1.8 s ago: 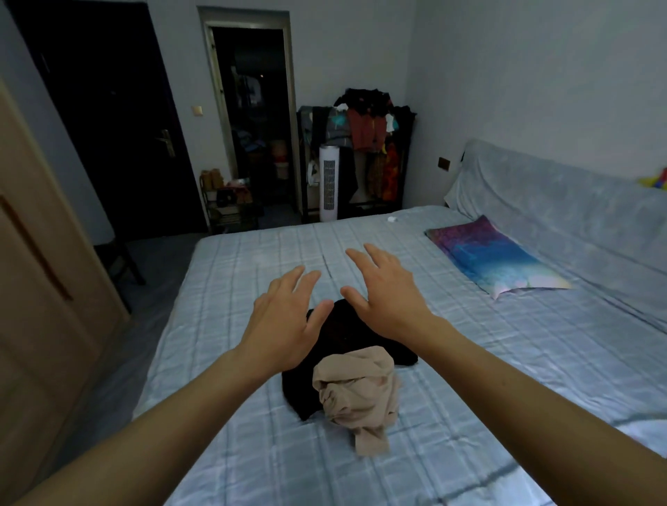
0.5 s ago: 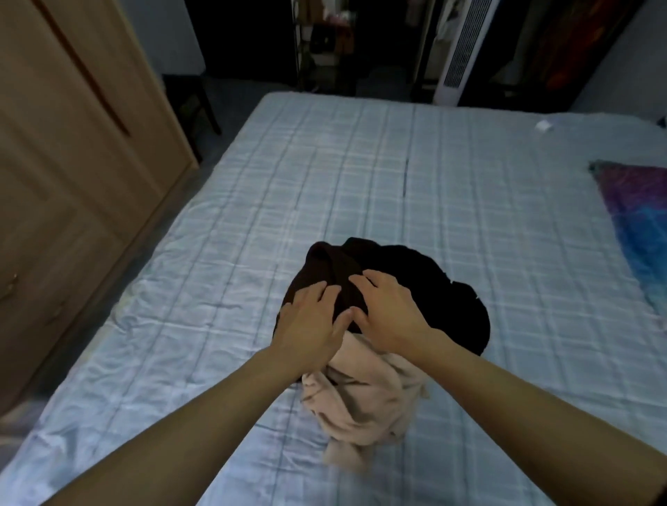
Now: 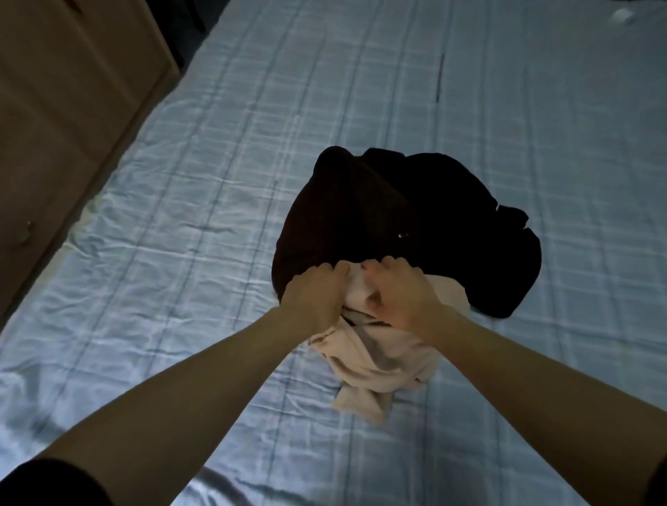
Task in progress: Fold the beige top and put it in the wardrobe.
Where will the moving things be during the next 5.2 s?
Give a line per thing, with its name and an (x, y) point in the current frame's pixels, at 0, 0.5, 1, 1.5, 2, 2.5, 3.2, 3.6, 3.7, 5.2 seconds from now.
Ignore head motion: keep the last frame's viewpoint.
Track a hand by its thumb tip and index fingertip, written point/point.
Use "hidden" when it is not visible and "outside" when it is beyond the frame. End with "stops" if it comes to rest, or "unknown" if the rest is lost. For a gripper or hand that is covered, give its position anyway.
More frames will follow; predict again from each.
beige long-sleeved top: (377, 342) (389, 306) hidden hidden hidden hidden hidden hidden hidden (89, 62)
left hand: (337, 299)/(342, 275) (356, 190)/(360, 187) unknown
right hand: (368, 297)/(368, 269) (412, 192)/(404, 183) unknown

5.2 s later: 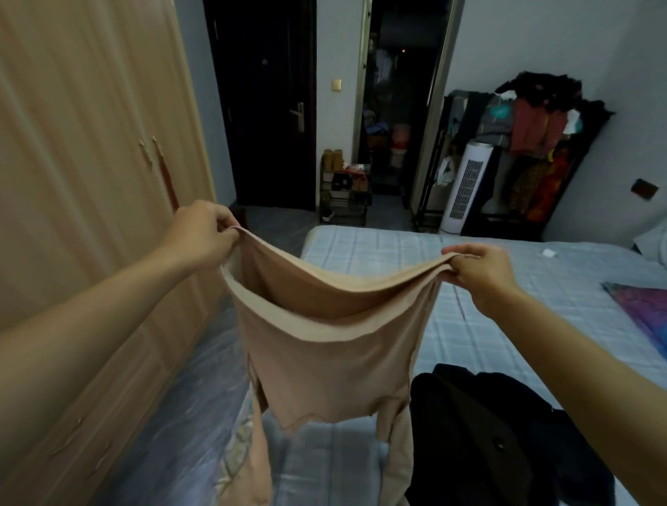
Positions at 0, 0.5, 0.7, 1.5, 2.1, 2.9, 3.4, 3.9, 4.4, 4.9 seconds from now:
beige long-sleeved top: (331, 360) (338, 286) (333, 250) (335, 422) (324, 459) (324, 459) (324, 460) (325, 465) (336, 451) (331, 436)
left hand: (235, 230)/(243, 236) (260, 152)/(268, 153) (255, 133)/(262, 134) (250, 379)/(256, 382) (269, 446)/(269, 444) (284, 388)/(279, 392) (285, 402)/(282, 402) (285, 404)/(282, 403) (291, 388)/(283, 395) (306, 370)/(308, 373)
right hand: (449, 260)/(443, 256) (437, 170)/(430, 163) (441, 142)/(433, 135) (412, 363)/(395, 360) (392, 411)/(400, 413) (319, 377)/(318, 374) (321, 400)/(323, 398) (327, 398)/(329, 396) (333, 375)/(346, 378) (304, 361)/(309, 375)

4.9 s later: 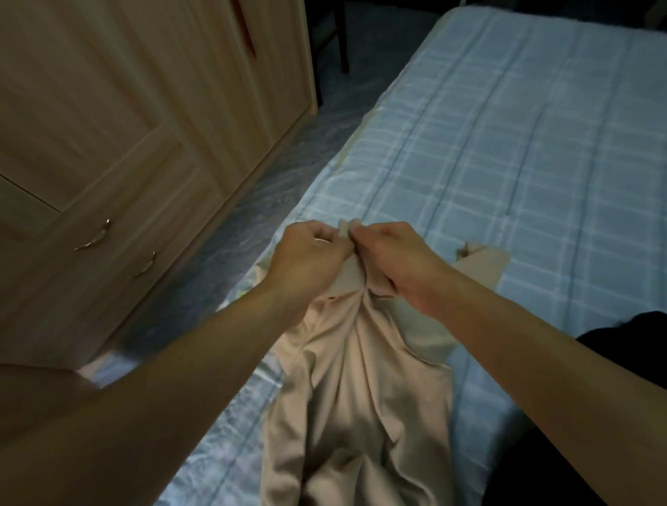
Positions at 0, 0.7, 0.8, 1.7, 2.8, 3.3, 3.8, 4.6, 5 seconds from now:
beige long-sleeved top: (360, 391) (366, 361) (359, 338) hidden hidden hidden hidden hidden hidden
left hand: (345, 244)/(347, 251) (345, 186)/(329, 183) (330, 94)/(300, 89) unknown
right hand: (345, 224)/(348, 255) (375, 171)/(363, 179) (371, 88)/(358, 90) unknown

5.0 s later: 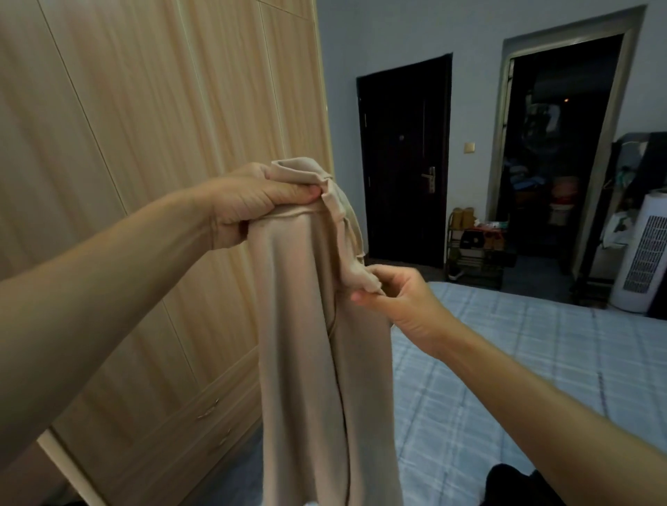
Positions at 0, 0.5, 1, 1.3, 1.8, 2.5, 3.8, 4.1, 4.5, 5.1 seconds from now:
beige long-sleeved top: (325, 344) (325, 328) (326, 346) (334, 337) (355, 340) (363, 319) outside outside outside (374, 505)
left hand: (321, 193)/(327, 191) (306, 198)/(310, 198) (309, 196)/(312, 193) (304, 200)/(311, 198) (318, 235)/(322, 231) (335, 266)/(337, 263) (340, 483)/(341, 481) (361, 439)/(359, 428) (369, 442)/(368, 424) (444, 451)/(443, 451)
right hand: (351, 296)/(347, 282) (379, 265)/(385, 256) (396, 313)/(396, 303) (417, 303)/(422, 284) (422, 320)/(430, 335) (441, 318)/(440, 320) (404, 461)/(407, 468) (380, 438)/(392, 425) (377, 441)/(387, 425) (464, 483)/(450, 452)

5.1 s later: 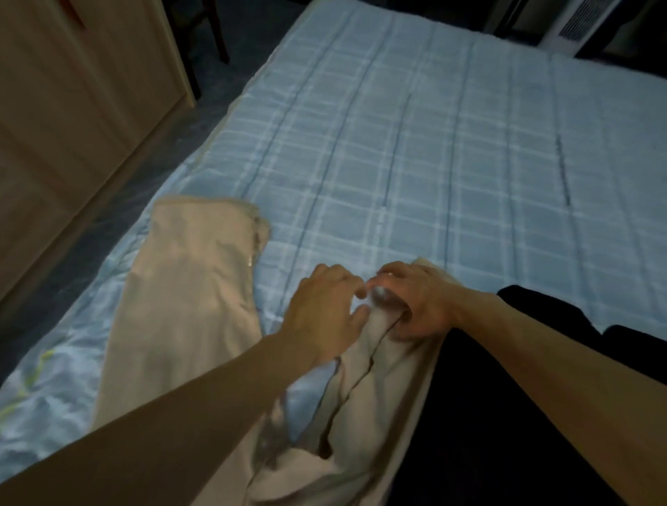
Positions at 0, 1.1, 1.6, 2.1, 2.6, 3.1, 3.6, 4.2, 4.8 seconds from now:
beige long-sleeved top: (235, 386) (242, 377) (246, 379) (215, 382) (225, 394) (225, 394) (218, 410) (174, 352) (203, 297)
left hand: (369, 306)/(362, 298) (397, 295)/(392, 283) (307, 219)/(306, 209) (135, 283)/(101, 260) (153, 372)/(163, 339) outside outside outside/(1, 421) (162, 244)/(157, 226)
right hand: (394, 338)/(367, 287) (414, 272)/(423, 264) (294, 183)/(299, 179) (169, 278)/(168, 255) (182, 354)/(183, 319) outside/(167, 488) outside (181, 389)/(188, 382) (199, 253)/(211, 229)

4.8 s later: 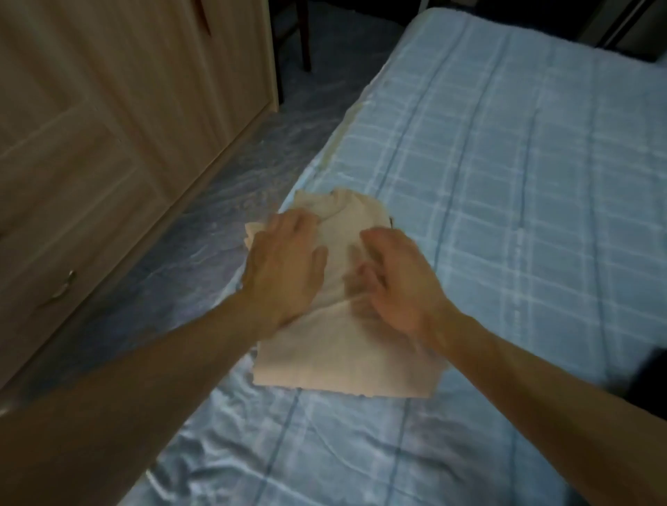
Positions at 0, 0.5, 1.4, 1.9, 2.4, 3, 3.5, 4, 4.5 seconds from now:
beige long-sleeved top: (339, 303) (334, 299) (333, 484) (328, 412) (317, 376) (327, 376) (332, 372) outside hidden
left hand: (323, 245)/(313, 226) (338, 320)/(329, 278) outside (274, 387)/(262, 358) (270, 330)/(267, 316) (326, 388)/(324, 326) (286, 440)/(319, 366) outside unknown
right hand: (363, 259)/(367, 235) (344, 318)/(353, 271) outside (389, 377)/(396, 337) (336, 387)/(345, 327) (341, 386)/(341, 328) (364, 427)/(362, 353) outside/(395, 476) unknown

